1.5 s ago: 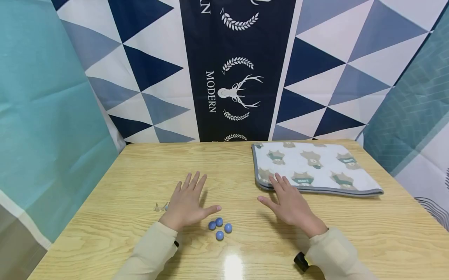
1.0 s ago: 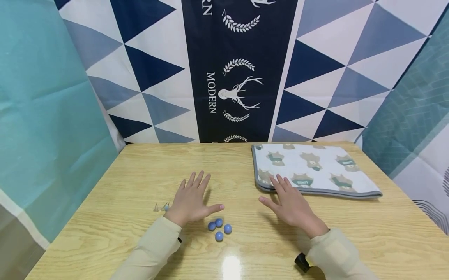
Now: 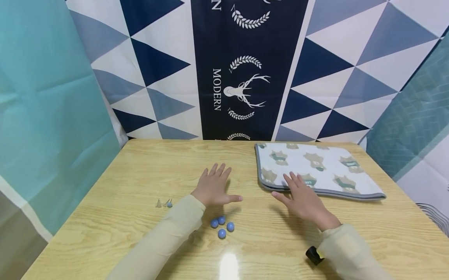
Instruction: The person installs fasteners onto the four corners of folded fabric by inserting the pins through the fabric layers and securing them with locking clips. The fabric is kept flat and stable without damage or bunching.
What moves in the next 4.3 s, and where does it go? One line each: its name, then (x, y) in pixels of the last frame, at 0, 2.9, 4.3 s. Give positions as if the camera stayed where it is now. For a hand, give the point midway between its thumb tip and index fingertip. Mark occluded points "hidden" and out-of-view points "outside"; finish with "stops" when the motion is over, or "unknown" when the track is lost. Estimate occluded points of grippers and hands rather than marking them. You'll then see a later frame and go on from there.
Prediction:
folded white bear-print cloth with gray trim: (315, 169) (309, 171) (267, 170)
left hand: (243, 182) (258, 174) (221, 175)

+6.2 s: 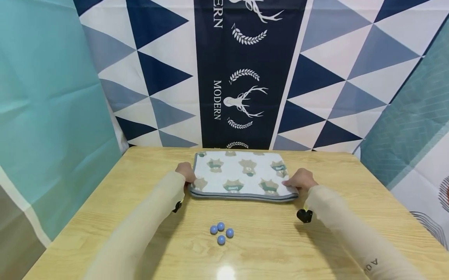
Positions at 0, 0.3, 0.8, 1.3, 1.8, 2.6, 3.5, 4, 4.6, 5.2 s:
left hand: (197, 179) (198, 177) (186, 198) (177, 214) (182, 205) (201, 185) (203, 178) (208, 176) (207, 177) (201, 183)
right hand: (295, 185) (283, 174) (234, 183) (210, 194) (208, 192) (213, 177) (214, 177) (213, 178) (212, 180) (214, 188)

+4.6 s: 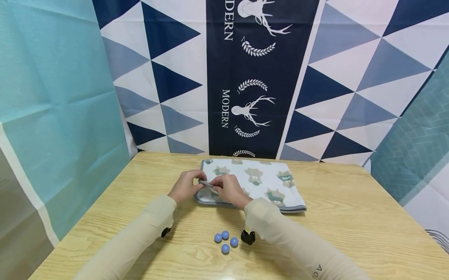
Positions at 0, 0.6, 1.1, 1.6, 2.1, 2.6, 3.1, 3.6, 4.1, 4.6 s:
round blue locking cap: (217, 238) (217, 238) (217, 238) (217, 236) (214, 227) (214, 184) (213, 176) stops
left hand: (213, 183) (207, 188) (206, 190) (207, 189) (210, 186) (210, 187) (212, 185) stops
right hand: (218, 187) (220, 194) (221, 207) (221, 237) (218, 229) (219, 186) (218, 175) stops

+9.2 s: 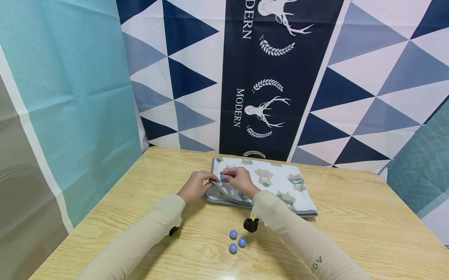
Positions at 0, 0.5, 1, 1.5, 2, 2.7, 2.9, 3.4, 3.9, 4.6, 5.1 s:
small fastener pin with pale blue base: hidden hidden hidden hidden hidden (215, 181) (222, 172) (242, 155) (251, 157) (253, 164) hidden
left hand: (224, 183) (224, 184) (224, 183) (224, 181) (224, 180) (215, 175) (204, 184) (186, 212) (185, 208) (197, 207) (204, 208)
right hand: (230, 176) (229, 176) (228, 177) (228, 175) (228, 175) (228, 179) (235, 171) (255, 155) (265, 159) (267, 162) (240, 168)

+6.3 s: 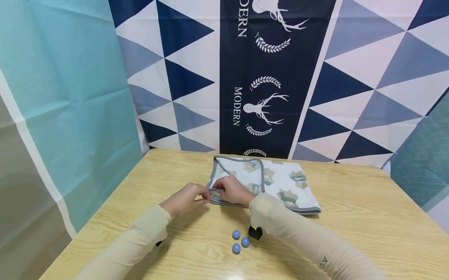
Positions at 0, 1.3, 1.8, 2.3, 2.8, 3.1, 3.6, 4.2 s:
round blue locking cap: (236, 234) (236, 234) (236, 234) (236, 234) (236, 234) (235, 234) (229, 218) (234, 172)
left hand: (216, 202) (224, 184) (225, 175) (229, 177) stops
right hand: (223, 190) (231, 175) (231, 175) (232, 175) (235, 213) (236, 236) (234, 217) (239, 170)

